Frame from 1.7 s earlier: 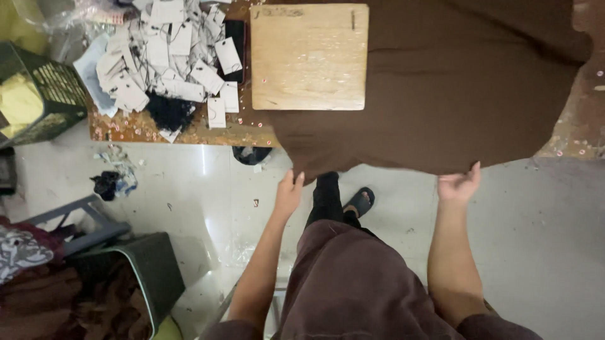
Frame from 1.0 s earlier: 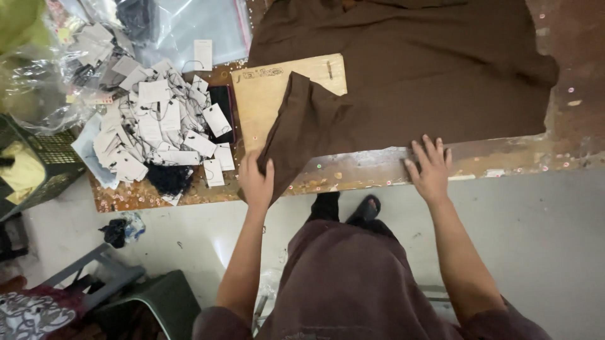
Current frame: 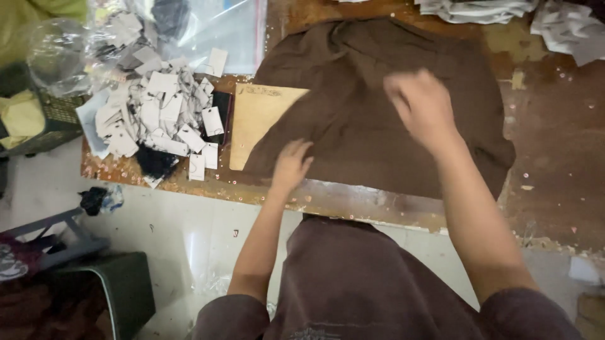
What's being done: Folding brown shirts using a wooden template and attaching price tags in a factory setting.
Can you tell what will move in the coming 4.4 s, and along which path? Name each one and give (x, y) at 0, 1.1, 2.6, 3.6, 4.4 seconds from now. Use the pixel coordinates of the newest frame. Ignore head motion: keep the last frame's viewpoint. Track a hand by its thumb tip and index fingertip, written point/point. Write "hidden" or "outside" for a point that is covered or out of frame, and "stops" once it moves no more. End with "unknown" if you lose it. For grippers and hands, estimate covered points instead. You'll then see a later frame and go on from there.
brown shirt: (378, 113) (380, 110) (386, 77) (378, 138) (358, 138)
left hand: (310, 157)/(310, 142) (312, 139)/(314, 135) (302, 35)/(301, 29) (276, 127)/(277, 124) (308, 132)/(309, 135)
right hand: (404, 93)/(396, 84) (379, 145)/(383, 134) (423, 34)/(425, 29) (458, 167)/(464, 151) (360, 239)/(357, 241)

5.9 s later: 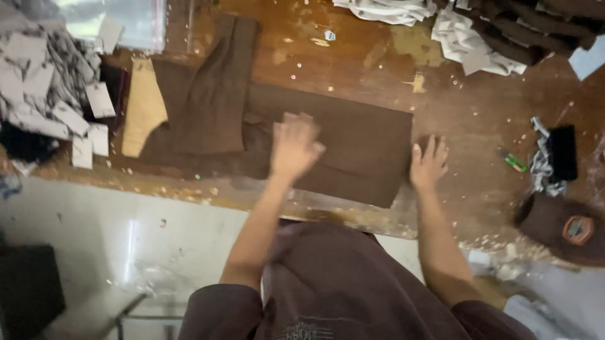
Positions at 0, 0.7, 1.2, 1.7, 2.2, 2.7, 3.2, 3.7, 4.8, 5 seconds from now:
brown shirt: (279, 132) (265, 131) (256, 133) (228, 117) (212, 120) (198, 113) (229, 126) (229, 118) (216, 102) (216, 102)
wooden folding board: (144, 106) (144, 106) (144, 106) (144, 106) (140, 103) (162, 99) (238, 123) (296, 140) (385, 98) (385, 98)
white price tag: (99, 99) (99, 99) (99, 99) (99, 99) (99, 99) (99, 99) (99, 99) (99, 99) (99, 93) (108, 85)
left hand: (319, 145)/(315, 128) (365, 194)/(368, 180) (320, 194)/(302, 190) (236, 176)/(241, 179) (116, 154)/(125, 158) (114, 172)/(112, 173) (211, 200)/(208, 193) (227, 188)/(217, 187) (69, 109)/(56, 103) (72, 91)/(49, 81)
right hand: (415, 145)/(432, 135) (371, 124)/(376, 115) (361, 163)/(340, 155) (245, 127)/(249, 124) (116, 90)/(106, 84) (155, 75)/(156, 64) (241, 141)/(234, 139) (295, 157)/(297, 157) (149, 126)/(155, 98) (149, 115)/(156, 88)

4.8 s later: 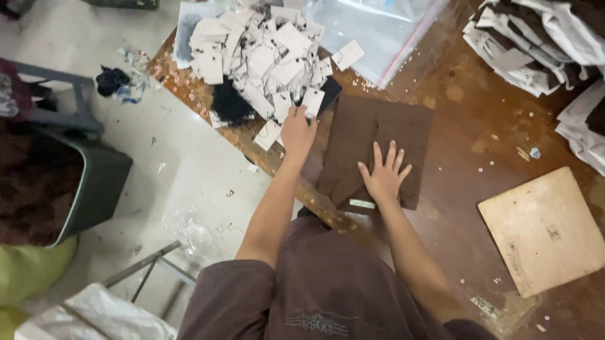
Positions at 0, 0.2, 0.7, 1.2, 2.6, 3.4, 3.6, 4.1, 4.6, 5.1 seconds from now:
brown shirt: (378, 151) (378, 151) (378, 151) (378, 151) (394, 156) (397, 159) (399, 163) (399, 169) stops
white price tag: (312, 101) (317, 95) (344, 140) (375, 190) (425, 238) hidden hidden hidden (385, 239) (381, 240)
left hand: (314, 120)/(306, 110) (316, 102)/(306, 87) (316, 115)/(319, 104) (383, 203)/(385, 198) (401, 217)/(402, 216) (395, 191)/(395, 191) (404, 209)/(403, 199) (403, 237)/(415, 221) (404, 239)/(417, 226) (405, 238)/(418, 225)
right hand: (360, 164)/(377, 144) (363, 154)/(381, 135) (377, 167)/(393, 148) (414, 213)/(409, 215) (398, 219)/(398, 220) (395, 241)/(395, 233) (413, 238)/(412, 227) (401, 240)/(401, 236) (403, 233)/(405, 229) (402, 229)/(403, 226)

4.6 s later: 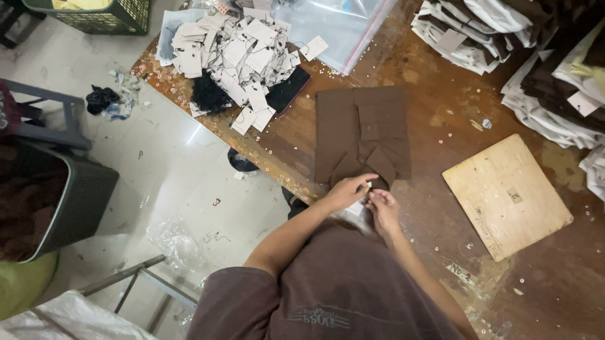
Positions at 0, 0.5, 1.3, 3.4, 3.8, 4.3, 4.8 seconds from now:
brown shirt: (362, 137) (361, 137) (361, 130) outside outside outside outside
white price tag: (356, 208) (353, 210) (349, 191) outside outside outside hidden
left hand: (366, 191)/(377, 178) (367, 190)/(378, 178) (345, 172)/(348, 159) outside outside (473, 201)/(473, 189) (403, 313)/(420, 315)
right hand: (370, 195)/(372, 192) (370, 194)/(371, 192) (349, 199)/(357, 192) outside outside (492, 224)/(496, 223) (402, 313)/(415, 320)

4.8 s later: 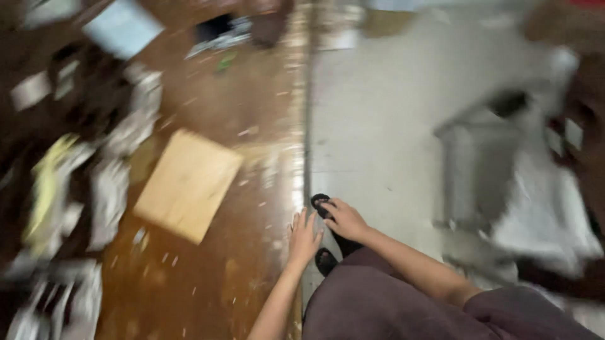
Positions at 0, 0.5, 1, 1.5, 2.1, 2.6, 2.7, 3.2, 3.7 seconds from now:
brown shirt: hidden (587, 173) (587, 173) (596, 175) (471, 110) (400, 198) (399, 183) (255, 196) (245, 225)
left hand: (322, 231)/(315, 213) (438, 214)/(448, 205) (588, 96)/outside outside (418, 78)/(421, 77) (364, 254)/(365, 259) (350, 260)/(353, 268) outside (215, 300)/(199, 300)
right hand: (324, 221)/(322, 206) (482, 263)/(484, 257) (594, 191)/outside outside (499, 177)/(499, 171) (465, 176)/(462, 176) (448, 114)/(443, 117) outside (206, 203)/(196, 190)

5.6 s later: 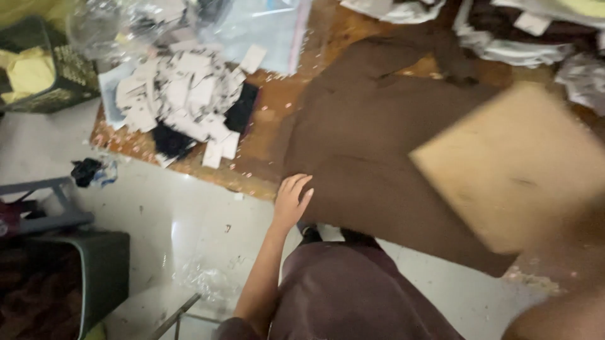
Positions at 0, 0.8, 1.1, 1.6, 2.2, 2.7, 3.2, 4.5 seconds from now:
wooden folding board: hidden (297, 165) (316, 162) stops
brown shirt: (378, 151) (416, 166) (416, 166) (416, 196) (426, 178) (424, 169) (436, 169) (420, 171)
left hand: (310, 188)/(312, 176) (259, 187)/(252, 175) (285, 226)/(275, 208) (282, 258)/(280, 254) (299, 191)/(285, 175) (304, 222)/(296, 213) (337, 194)/(338, 185) (332, 129)/(328, 127)

